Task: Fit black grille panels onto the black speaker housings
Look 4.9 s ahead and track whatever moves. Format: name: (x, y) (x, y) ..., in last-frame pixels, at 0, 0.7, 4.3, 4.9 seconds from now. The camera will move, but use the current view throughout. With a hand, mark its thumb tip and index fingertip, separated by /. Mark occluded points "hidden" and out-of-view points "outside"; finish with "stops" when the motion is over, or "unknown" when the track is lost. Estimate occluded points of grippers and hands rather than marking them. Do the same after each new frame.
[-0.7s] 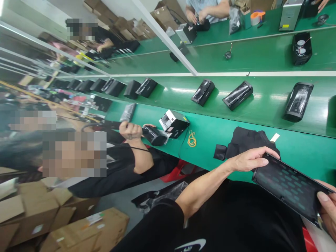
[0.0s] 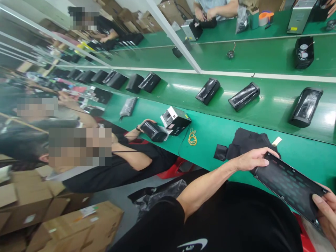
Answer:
black perforated grille panel: (290, 187) (288, 179) (275, 145) (277, 147)
black speaker housing: (244, 96) (244, 96) (283, 133) (301, 124)
left hand: (274, 165)/(279, 159) (264, 148)/(275, 150) (250, 127)/(261, 90) (261, 136)/(260, 106)
right hand: (313, 196)/(306, 186) (312, 186)/(318, 194) unknown

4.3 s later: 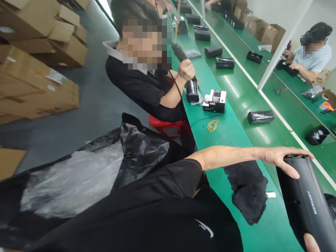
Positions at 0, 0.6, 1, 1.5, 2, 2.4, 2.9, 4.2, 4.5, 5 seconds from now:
black perforated grille panel: (286, 203) (282, 204) (281, 205) (278, 206) (272, 212) (270, 194) (301, 174) (324, 188) stops
black speaker housing: (307, 203) (309, 204) (302, 211) (286, 203) (267, 213) (264, 195) (298, 175) (321, 189) stops
left hand: (299, 180)/(317, 162) (289, 189)/(293, 164) (287, 199)/(298, 172) (281, 182)/(280, 168) (272, 183)/(265, 179) (267, 177)/(262, 168) (287, 157)/(278, 147) unknown

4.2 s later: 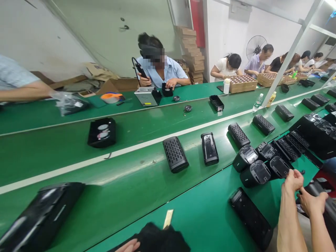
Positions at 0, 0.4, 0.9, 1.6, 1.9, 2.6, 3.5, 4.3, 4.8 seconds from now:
black perforated grille panel: hidden hidden hidden (197, 219) (217, 198) outside outside stops
black perforated grille panel: hidden hidden hidden (199, 238) (222, 229) (207, 209) stops
right hand: (291, 194)/(295, 177) (283, 154)/(288, 153) unknown

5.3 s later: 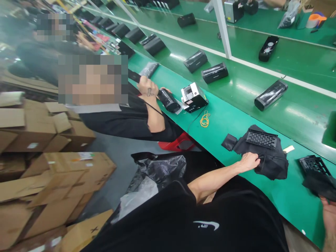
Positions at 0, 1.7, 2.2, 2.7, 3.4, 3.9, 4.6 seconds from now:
black perforated grille panel: (261, 139) (265, 145) (256, 141) (275, 162) (277, 162) (283, 163) (284, 159)
black mesh fabric sheet: hidden (264, 149) (256, 143) (275, 163) (277, 163) (282, 163) (283, 159)
left hand: (259, 161)/(256, 163) (252, 136)/(251, 135) (252, 132)/(249, 130) unknown

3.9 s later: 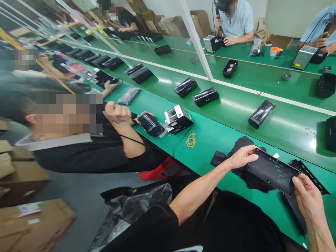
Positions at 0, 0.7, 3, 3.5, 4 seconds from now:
black speaker housing: (261, 113) (261, 113) (270, 117) (260, 107) (266, 123)
black perforated grille panel: (272, 172) (272, 168) (242, 143) (235, 130) (255, 129)
black mesh fabric sheet: (271, 173) (271, 168) (242, 144) (235, 131) hidden
left hand: (260, 158)/(261, 154) (259, 156)/(260, 152) (237, 130)/(253, 144) (223, 126)/(242, 122) (249, 127)/(262, 128)
right hand: (293, 178)/(296, 176) (292, 177)/(292, 173) (277, 120)/(276, 124) (257, 107)/(266, 106) (269, 131)/(287, 110)

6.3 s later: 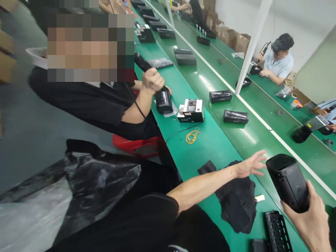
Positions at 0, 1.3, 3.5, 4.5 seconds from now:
black speaker housing: (288, 182) (267, 208) (260, 211) hidden
left hand: (268, 170)/(270, 154) (262, 185)/(262, 171) (256, 183)/(257, 172) (259, 164)/(256, 163)

